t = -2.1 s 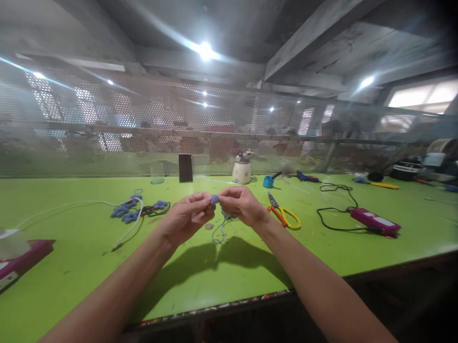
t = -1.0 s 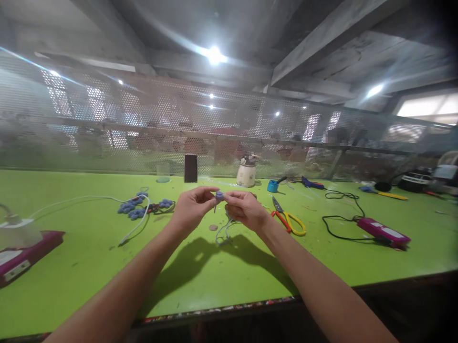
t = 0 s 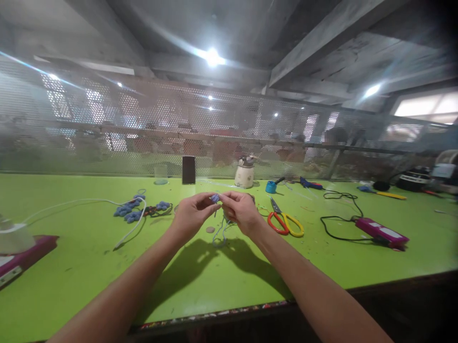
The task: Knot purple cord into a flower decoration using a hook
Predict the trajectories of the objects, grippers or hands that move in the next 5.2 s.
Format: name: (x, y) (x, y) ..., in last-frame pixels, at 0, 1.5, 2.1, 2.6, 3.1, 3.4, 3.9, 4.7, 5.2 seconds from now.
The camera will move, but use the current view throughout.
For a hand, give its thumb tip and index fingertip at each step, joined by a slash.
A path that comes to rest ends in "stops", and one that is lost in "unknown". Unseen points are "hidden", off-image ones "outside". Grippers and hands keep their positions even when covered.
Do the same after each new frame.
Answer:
small purple cord flower with trailing cord: (215, 198) (206, 200) (212, 211) (212, 210) stops
left hand: (221, 206)/(221, 197) (207, 204)/(207, 215) (210, 216)/(211, 227) (209, 212)/(210, 223) (210, 213)/(208, 214) (208, 213)/(210, 211) (215, 211)/(213, 208) (216, 211)/(214, 208) (212, 212)/(209, 209)
right hand: (219, 195)/(221, 202) (213, 206)/(209, 199) (215, 214)/(211, 217) (215, 214)/(215, 219) (216, 214)/(219, 222) (214, 215)/(214, 223) (214, 209)/(213, 209) (214, 209)/(214, 213) (211, 212)/(209, 216)

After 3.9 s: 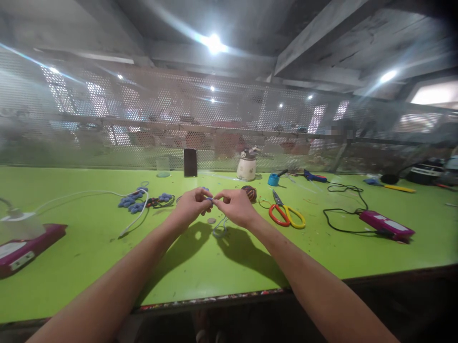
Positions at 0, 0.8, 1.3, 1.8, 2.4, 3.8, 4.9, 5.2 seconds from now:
small purple cord flower with trailing cord: (210, 200) (211, 200) (209, 200) (212, 197) (214, 197) (217, 193) (211, 192) (212, 195)
left hand: (215, 202)/(214, 199) (216, 202)/(214, 199) (213, 203)/(210, 200) (215, 199)/(210, 196) (213, 195)/(213, 195) (219, 212)/(221, 206) (214, 196)/(212, 194) (216, 198)/(216, 197)
right hand: (214, 200)/(213, 201) (214, 201)/(215, 205) (212, 203)/(209, 207) (215, 200)/(214, 204) (213, 199)/(213, 200) (220, 192)/(219, 195) (214, 195)/(212, 195) (215, 193)/(215, 197)

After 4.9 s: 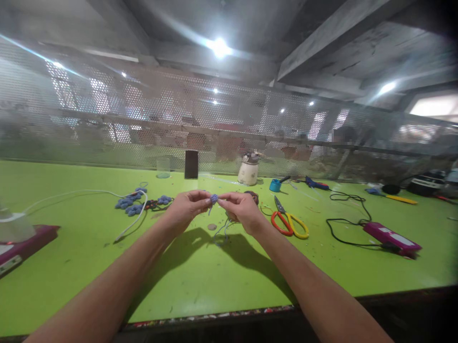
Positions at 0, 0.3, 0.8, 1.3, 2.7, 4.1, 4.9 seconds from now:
left hand: (216, 203)/(214, 200) (219, 205)/(219, 204) (216, 206)/(215, 207) (214, 211)/(215, 210) (217, 202)/(216, 204) (214, 198)/(213, 199) (216, 207)/(216, 202)
right hand: (217, 202)/(215, 201) (218, 200)/(218, 203) (217, 202)/(220, 206) (216, 202)/(220, 207) (217, 204)/(222, 207) (218, 198)/(220, 202) (220, 205)/(216, 194)

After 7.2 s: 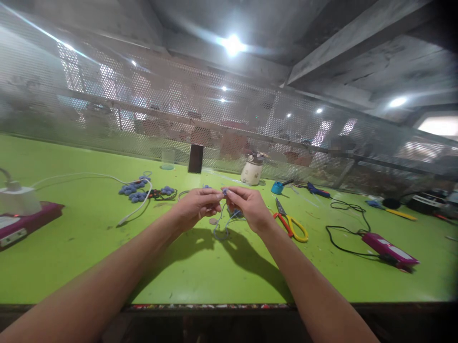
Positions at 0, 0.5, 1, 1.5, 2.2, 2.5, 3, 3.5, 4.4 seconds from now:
small purple cord flower with trailing cord: (225, 192) (224, 193) (225, 193) (227, 193) (225, 194) (225, 194) (225, 194) (225, 192) (219, 184)
left hand: (226, 197)/(226, 200) (226, 198)/(225, 200) (226, 198)/(223, 200) (228, 201)/(222, 204) (226, 200)/(221, 204) (226, 201)/(222, 205) (225, 204)/(223, 206) (226, 200)/(224, 202) (220, 190)/(221, 190)
right hand: (226, 193)/(220, 190) (225, 194)/(219, 191) (229, 191)/(227, 184) (226, 198)/(224, 190) (227, 197)/(224, 184) (227, 197)/(226, 187) (227, 196)/(228, 187) (230, 190)/(231, 189) (228, 190)/(228, 192)

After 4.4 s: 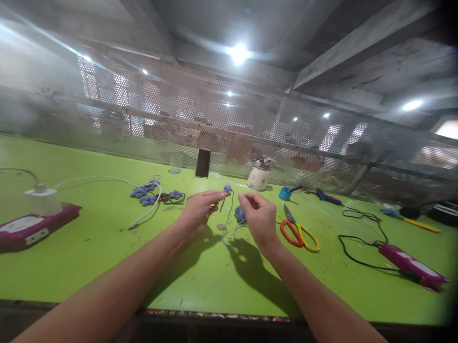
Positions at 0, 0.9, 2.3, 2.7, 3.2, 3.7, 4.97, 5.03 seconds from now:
small purple cord flower with trailing cord: (228, 189) (231, 195) (235, 201) (235, 199) (238, 199) (234, 197) (228, 207) (229, 209)
left hand: (229, 195)/(230, 195) (235, 202)/(234, 200) (234, 209)/(233, 209) (231, 208)/(231, 207) (235, 206)/(232, 208) (230, 196)/(237, 196) (230, 207)/(225, 208) (231, 211)/(225, 211)
right hand: (237, 195)/(237, 197) (223, 214)/(219, 218) (236, 206)/(233, 195) (240, 201)/(239, 194) (244, 198)/(242, 192) (240, 200)/(238, 192) (260, 199)/(257, 197) (271, 200)/(270, 199)

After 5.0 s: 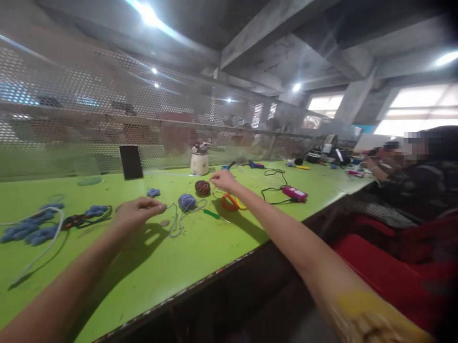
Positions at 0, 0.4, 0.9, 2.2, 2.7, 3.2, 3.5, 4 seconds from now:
small purple cord flower with trailing cord: (165, 207) (168, 213) (146, 205) (116, 194) (117, 193) (119, 192) (122, 190) (116, 192)
scissors with red and yellow handles: (231, 201) (232, 201) (247, 196) (159, 250) (158, 245) (152, 238) (155, 236) (180, 222)
left hand: (166, 207)/(162, 209) (173, 214)/(168, 218) (153, 202)/(142, 206) (122, 189)/(105, 206) unknown
right hand: (209, 183)/(208, 183) (227, 200)/(231, 199) (239, 197)/(239, 195) (171, 208)/(152, 234) (163, 212)/(151, 234) (164, 206)/(153, 227) (164, 204)/(154, 227) (175, 206)/(180, 218)

